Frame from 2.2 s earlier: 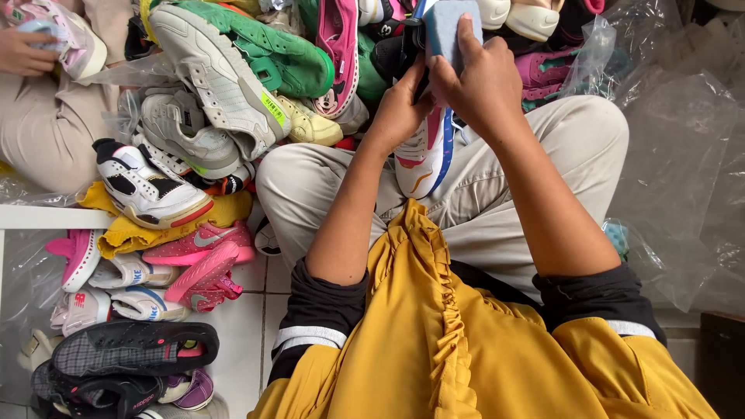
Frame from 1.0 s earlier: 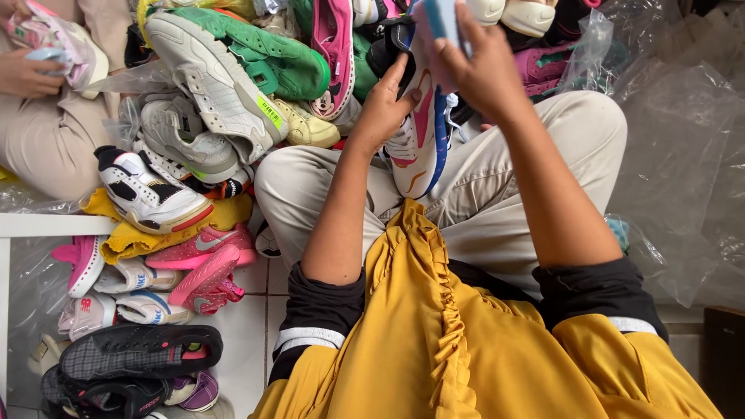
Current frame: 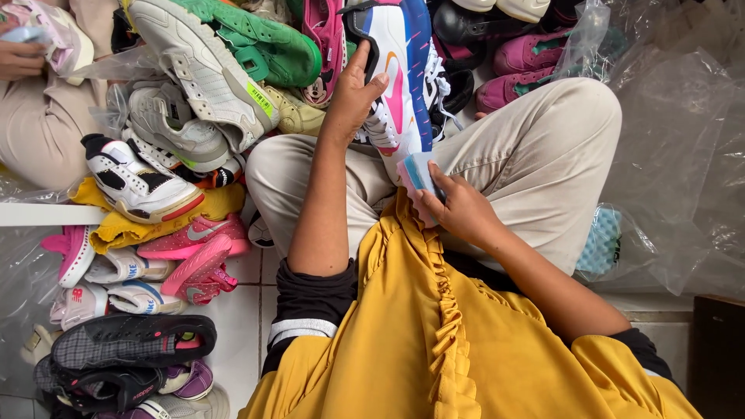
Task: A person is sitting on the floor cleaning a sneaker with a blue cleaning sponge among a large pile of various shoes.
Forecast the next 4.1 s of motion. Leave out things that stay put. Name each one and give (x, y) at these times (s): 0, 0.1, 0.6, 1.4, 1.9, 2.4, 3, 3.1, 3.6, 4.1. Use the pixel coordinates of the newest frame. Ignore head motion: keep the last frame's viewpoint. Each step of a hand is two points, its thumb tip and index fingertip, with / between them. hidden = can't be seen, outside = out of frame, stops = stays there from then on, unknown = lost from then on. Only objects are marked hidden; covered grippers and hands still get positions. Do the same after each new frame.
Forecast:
white, blue and pink sneaker: (399, 81) (397, 82) (390, 85) (399, 84) (376, 96) (362, 114) (360, 109) (364, 116) (374, 106) (375, 104)
blue and pink cleaning sponge: (419, 182) (419, 189) (404, 71) (420, 175) (425, 104) (425, 185) (393, 106) (369, 93) (417, 172) (434, 185)
left hand: (386, 74)/(366, 40) (387, 74)/(366, 39) (360, 38)/(374, 38) (392, 68)/(377, 50) (356, 83)/(345, 63) (343, 105)/(331, 91) (341, 100)/(336, 85) (340, 101)/(332, 89) (348, 98)/(338, 87) (374, 109)/(341, 83)
right hand: (422, 192)/(430, 161) (421, 196)/(428, 168) (392, 105)/(405, 51) (413, 203)/(412, 165) (419, 133)/(429, 78) (419, 222)/(417, 175) (392, 142)/(390, 89) (368, 124)/(364, 73) (416, 204)/(407, 163) (432, 219)/(428, 176)

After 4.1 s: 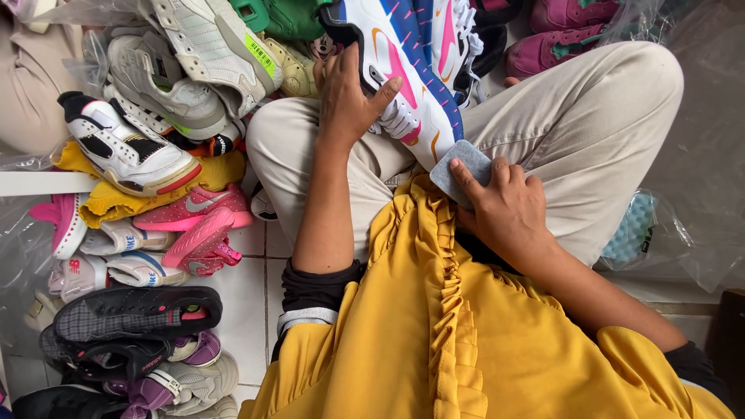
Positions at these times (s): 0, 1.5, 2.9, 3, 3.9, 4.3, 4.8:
white, blue and pink sneaker: (399, 76) (409, 14) (415, 14) (413, 13) (403, 21) stops
blue and pink cleaning sponge: (461, 171) outside (462, 9) (463, 7) outside outside (464, 0)
left hand: (400, 83)/(360, 48) (420, 70)/(378, 53) (398, 46)/(374, 59) stops
right hand: (455, 208)/(455, 161) outside (446, 48)/outside (451, 46)/outside (446, 28)/outside outside (457, 43)/outside

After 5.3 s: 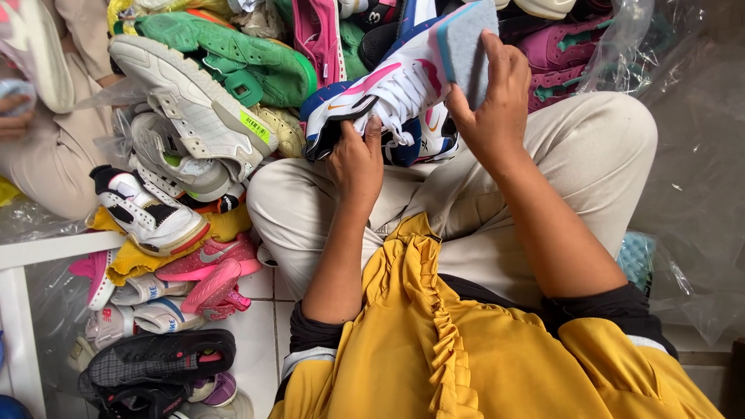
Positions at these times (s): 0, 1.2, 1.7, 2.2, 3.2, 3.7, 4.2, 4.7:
white, blue and pink sneaker: (387, 91) (397, 185) (392, 199) (397, 148) (390, 120) (380, 126) (389, 134) (382, 124)
blue and pink cleaning sponge: (466, 52) (461, 159) (481, 213) (465, 122) (393, 135) (387, 134) (436, 85) (385, 161)
left hand: (376, 120)/(358, 132) (372, 227)/(353, 230) (364, 257)/(349, 258) (374, 205)/(357, 197) (362, 193)/(346, 186) (361, 191)/(343, 184) (360, 189)/(344, 186) (357, 184)/(318, 155)
right hand: (453, 86)/(487, 36) (457, 185)/(485, 141) (471, 246)/(514, 186) (461, 151)/(490, 94) (384, 172)/(403, 117) (393, 163)/(410, 110) (424, 119)/(447, 67) (380, 199)/(393, 147)

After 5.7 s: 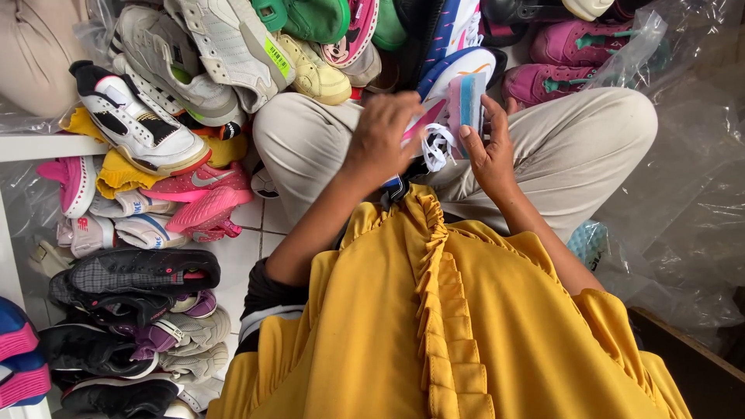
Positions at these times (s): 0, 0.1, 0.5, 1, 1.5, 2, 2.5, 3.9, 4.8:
white, blue and pink sneaker: (431, 107) (431, 107) (440, 116) (433, 118) (422, 108) (393, 123) (399, 121) (390, 120) (397, 118)
blue and pink cleaning sponge: (467, 107) (468, 107) (503, 107) (479, 116) (499, 110) (452, 101) (463, 98) (409, 115) (472, 107)
left hand: (428, 129)/(424, 111) (424, 174)/(441, 128) (416, 103)/(420, 81) (373, 195)/(410, 180) (374, 167)/(361, 150) (340, 140)/(327, 112) (334, 126)/(318, 99) (345, 125)/(321, 96) (327, 116)/(309, 92)
right hand: (468, 123)/(487, 94) (467, 122)/(488, 93) (505, 115)/(517, 93) (483, 122)/(495, 99) (497, 119)/(516, 93) (454, 118)/(477, 82) (457, 123)/(489, 71) (396, 153)/(418, 84) (459, 124)/(487, 83)

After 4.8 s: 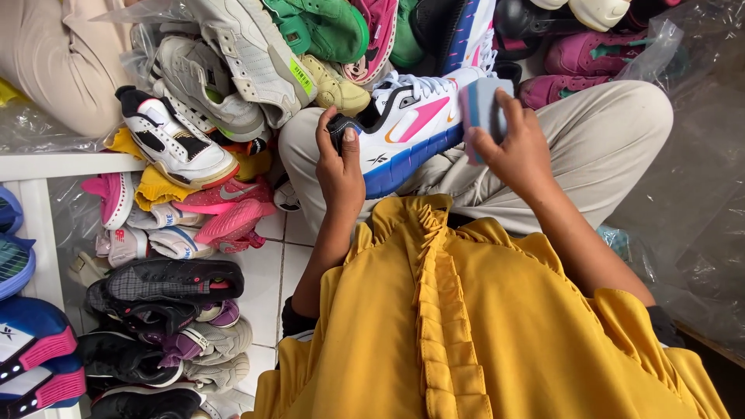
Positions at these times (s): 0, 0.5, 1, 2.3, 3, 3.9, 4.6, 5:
white, blue and pink sneaker: (413, 128) (415, 120) (418, 133) (416, 131) (404, 132) (398, 140) (391, 146) (401, 137)
blue and pink cleaning sponge: (485, 116) (398, 177) (485, 108) (420, 138) (392, 166) (490, 94) (414, 141) (364, 173)
left hand: (347, 128)/(331, 107) (345, 127)/(330, 107) (359, 134)/(343, 110) (364, 135)/(351, 111) (329, 137)/(326, 126) stops
right hand: (473, 133)/(500, 93) (400, 216)/(397, 157) (475, 118)/(503, 80) (412, 176)/(422, 116) (405, 195)/(382, 155) (498, 110)/(501, 78) (403, 171)/(422, 128) (367, 212)/(359, 157)

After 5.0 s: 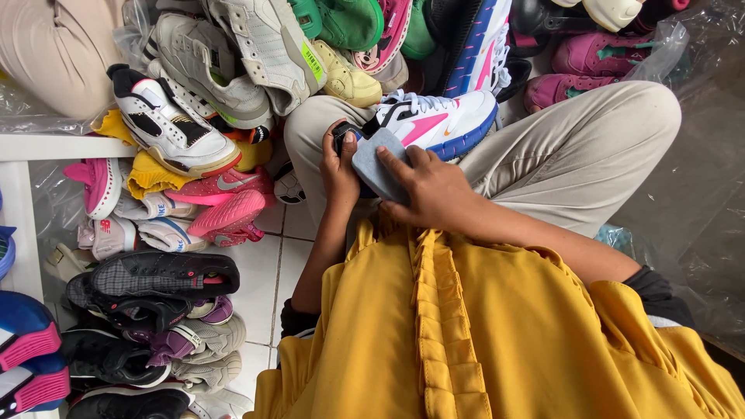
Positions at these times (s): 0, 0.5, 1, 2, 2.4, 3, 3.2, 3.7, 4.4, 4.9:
white, blue and pink sneaker: (417, 130) (422, 135) (436, 137) (483, 93) (477, 92) (464, 107) (458, 107) (443, 110) (425, 120) (435, 120)
blue and pink cleaning sponge: (383, 164) (400, 148) (411, 174) (539, 110) (514, 118) (493, 92) (494, 89) (501, 95) (469, 83) (493, 71)
left hand: (346, 129)/(340, 118) (339, 137)/(348, 123) (356, 148)/(359, 131) (459, 134)/(487, 130) (435, 123)/(481, 116) (427, 137)/(445, 106) (435, 143)/(449, 119) (427, 155)/(431, 144) (418, 152)/(424, 144) (417, 154)/(428, 152)
right hand: (384, 205)/(379, 148) (396, 189)/(401, 133) (426, 199)/(411, 149) (535, 143)/(571, 84) (509, 158)/(539, 96) (497, 135)/(509, 68) (500, 129)/(510, 64) (499, 118)/(510, 71) (462, 124)/(479, 56) (484, 107)/(507, 47)

